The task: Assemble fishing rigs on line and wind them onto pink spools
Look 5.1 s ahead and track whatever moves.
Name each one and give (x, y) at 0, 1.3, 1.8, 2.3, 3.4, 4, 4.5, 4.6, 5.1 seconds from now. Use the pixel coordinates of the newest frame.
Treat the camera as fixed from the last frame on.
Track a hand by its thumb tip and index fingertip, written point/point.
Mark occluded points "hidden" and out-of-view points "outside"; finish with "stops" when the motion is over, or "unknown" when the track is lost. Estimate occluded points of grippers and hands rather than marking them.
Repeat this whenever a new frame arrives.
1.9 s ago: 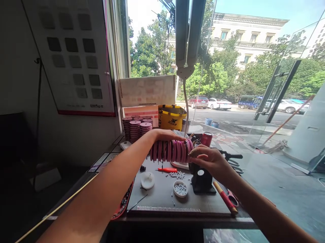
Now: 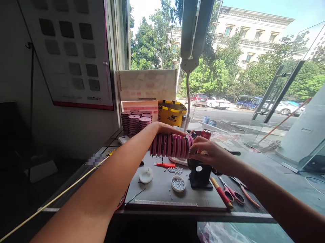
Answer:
left hand: (185, 137)/(181, 138) (185, 133)/(183, 132) (188, 132)/(179, 143) (188, 133)/(181, 134) (171, 132)/(176, 127) (174, 138)/(180, 131) (175, 139)/(181, 132) (174, 142)/(181, 135) (173, 134)/(180, 129)
right hand: (191, 156)/(192, 159) (191, 152)/(191, 155) (191, 149)/(192, 151) (166, 174)/(165, 172) (179, 145)/(178, 148) (176, 148)/(174, 150) (184, 144)/(183, 147) (194, 141)/(192, 143) (190, 152)/(188, 154)

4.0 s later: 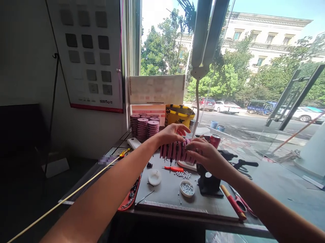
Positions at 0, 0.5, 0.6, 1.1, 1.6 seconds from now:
right hand: (187, 151)/(185, 153) (196, 147)/(194, 150) (206, 145)/(203, 147) (202, 155)/(200, 157) (190, 149)/(189, 152)

